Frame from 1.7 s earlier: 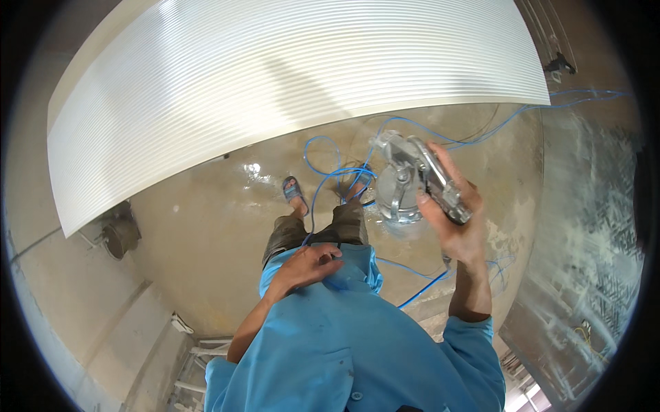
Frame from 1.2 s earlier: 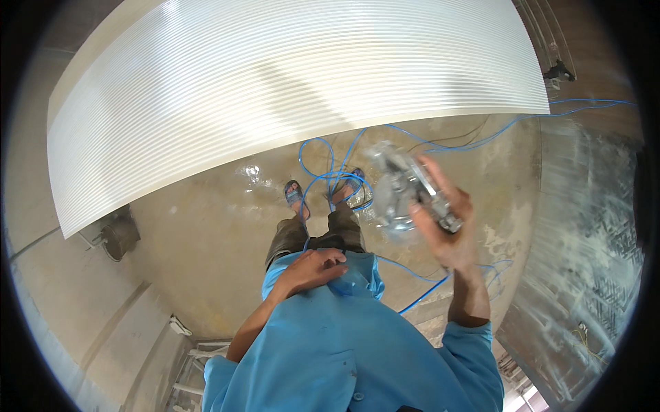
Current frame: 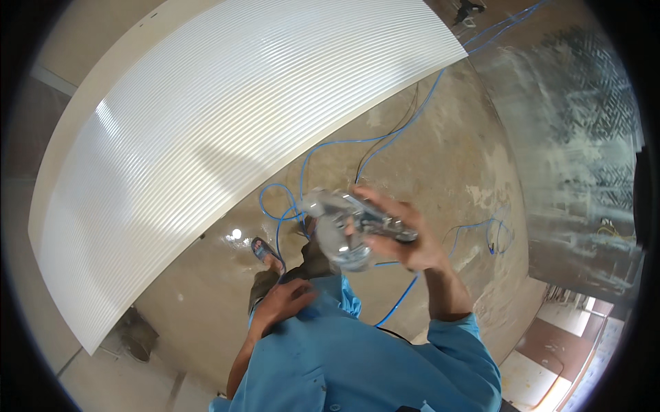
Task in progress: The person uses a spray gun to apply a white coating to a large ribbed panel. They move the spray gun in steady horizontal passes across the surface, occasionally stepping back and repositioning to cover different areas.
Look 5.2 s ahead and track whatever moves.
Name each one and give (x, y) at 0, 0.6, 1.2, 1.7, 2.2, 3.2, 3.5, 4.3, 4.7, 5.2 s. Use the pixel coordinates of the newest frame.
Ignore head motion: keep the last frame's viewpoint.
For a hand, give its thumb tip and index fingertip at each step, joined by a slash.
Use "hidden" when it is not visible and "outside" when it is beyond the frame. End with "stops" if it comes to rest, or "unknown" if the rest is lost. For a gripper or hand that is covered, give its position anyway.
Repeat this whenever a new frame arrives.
metal spray gun with cup: (351, 224) (432, 149) (457, 126) (240, 283) (198, 308) (132, 365) (139, 360) (162, 354) (180, 344) (416, 186)
blue air hose: (400, 301) (420, 288) (449, 241) (281, 358) (243, 378) (162, 401) (171, 404) (197, 405) (224, 407) (383, 309)
left hand: (312, 295)/(310, 285) (304, 293)/(303, 283) (335, 273)/(329, 265) (261, 326)/(261, 315) (241, 344)/(243, 334) (195, 377)/(197, 367) (202, 378)/(204, 366) (214, 373)/(216, 361) (223, 371)/(224, 360) (299, 318)/(297, 305)
right hand: (370, 232)/(359, 184) (432, 150)/(442, 111) (463, 130)/(466, 99) (251, 293)/(239, 254) (211, 318)/(190, 289) (146, 373)/(122, 357) (154, 367)/(127, 352) (178, 362)/(153, 345) (194, 350)/(171, 329) (417, 190)/(434, 153)

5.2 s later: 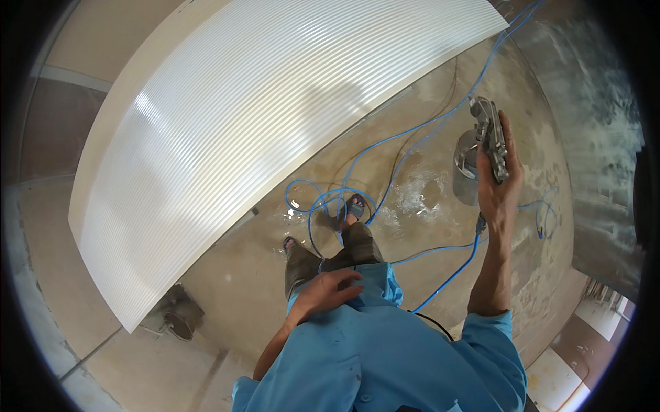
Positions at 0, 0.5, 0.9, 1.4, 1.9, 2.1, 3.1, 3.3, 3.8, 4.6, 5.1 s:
metal spray gun with cup: (482, 149) (426, 164) (507, 82) (544, 46) (524, 41) (502, 38) (330, 39) (214, 72) outside (198, 129) (216, 112)
blue air hose: (450, 279) (486, 230) (526, 154) (562, 100) (554, 77) (522, 59) (483, 114) (465, 122) (502, 61) (436, 61) (449, 61)
left hand: (359, 291)/(357, 278) (393, 244)/(389, 236) (430, 190)/(424, 184) (505, 125)/(494, 124) (500, 116)/(491, 119) (491, 120)/(483, 121) (411, 170)/(412, 197) (414, 179)/(419, 204) (434, 135)/(440, 160) (425, 146)/(440, 165) (425, 150)/(440, 174)
right hand: (483, 154)/(497, 116) (443, 183)/(431, 130) (510, 89)/(510, 60) (546, 48)/(544, 30) (530, 49)/(522, 26) (519, 57)/(503, 27) (350, 24)/(301, 10) (214, 56)/(166, 58) outside (191, 130)/(154, 153) (206, 117)/(163, 142)

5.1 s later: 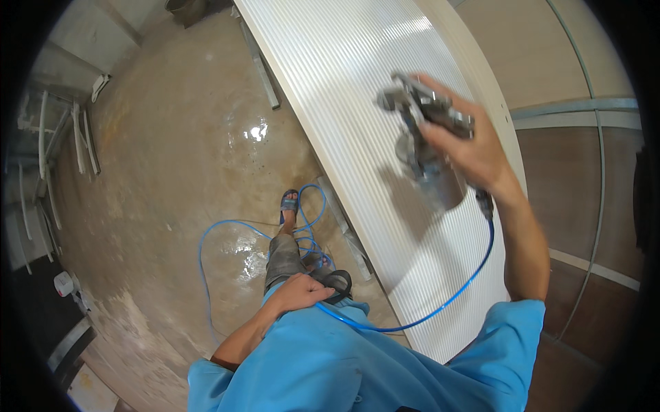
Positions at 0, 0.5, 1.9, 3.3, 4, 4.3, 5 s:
metal spray gun with cup: (425, 136) (477, 341) (487, 309) (467, 317) (457, 382) (430, 375) (423, 338)
blue air hose: (423, 319) (386, 372) (430, 384) (422, 385) (383, 379) (377, 403) (360, 375)
left hand: (334, 291)/(311, 302) (373, 343)/(352, 343) (381, 336)/(370, 335) (370, 332)/(357, 334) (387, 358)/(374, 353) (354, 327)/(335, 325) (317, 297)/(302, 294)
right hand: (426, 128)/(415, 79) (483, 341)/(490, 313) (491, 310)/(499, 281) (471, 322)/(478, 291) (459, 389)/(477, 378) (432, 382)/(449, 373) (412, 352)/(435, 338)

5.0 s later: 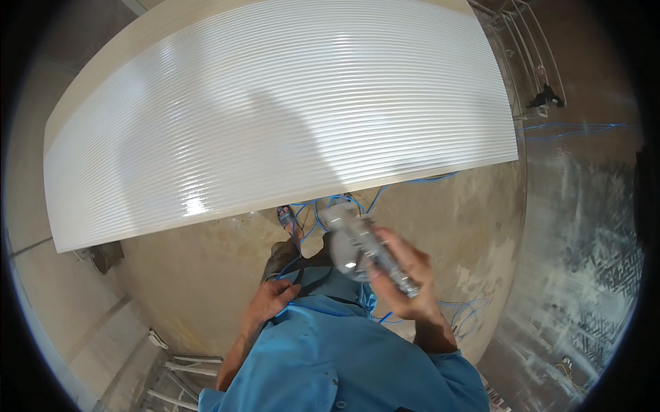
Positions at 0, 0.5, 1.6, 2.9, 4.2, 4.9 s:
metal spray gun with cup: (363, 247) (524, 192) (465, 193) outside outside (178, 284)
blue air hose: (386, 317) (466, 270) (420, 288) (230, 154) (186, 136) (149, 232)
left hand: (297, 289)/(294, 296) (356, 260)/(349, 269) (316, 250)/(312, 258) (210, 268)/(214, 284) (177, 238)/(187, 249) (207, 264)/(217, 267)
right hand: (376, 270)/(378, 229) (530, 191)/(544, 171) (473, 208)/(482, 174) outside unknown

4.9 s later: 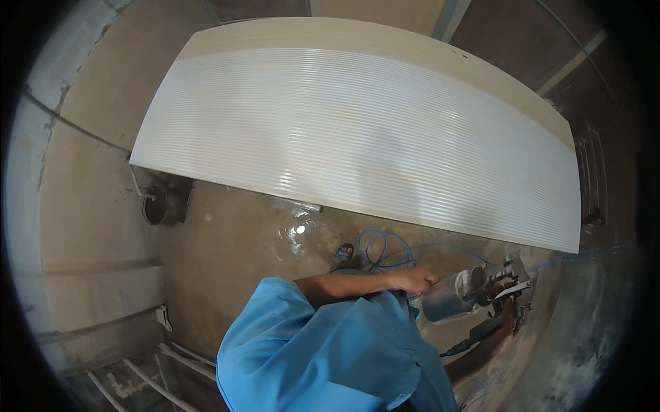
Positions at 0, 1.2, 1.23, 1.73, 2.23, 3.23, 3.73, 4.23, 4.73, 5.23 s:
metal spray gun with cup: (476, 295) (455, 285) (455, 283) (445, 263) (419, 261) (463, 363) (483, 369) (492, 371) (510, 326) (551, 267)
blue air hose: (387, 247) hidden hidden (438, 405) (427, 390) (478, 351) (435, 395) (545, 331) (552, 299) (557, 295)
left hand: (424, 289)/(430, 293) (442, 273)/(446, 261) (441, 274)/(445, 262) (423, 270)/(423, 260) (394, 279)/(391, 273) (445, 386)/(444, 387) (480, 389)/(484, 396) (482, 393)/(491, 394) (506, 343)/(513, 343) (510, 294)/(514, 274)
right hand: (509, 304)/(509, 286) (481, 287)/(474, 259) (482, 285)/(475, 257) (474, 248)/(455, 226) (445, 233)/(417, 218) (487, 319)/(457, 332) (502, 320)/(482, 332) (508, 330)/(481, 346) (526, 280)/(503, 281) (574, 231)/(560, 235)

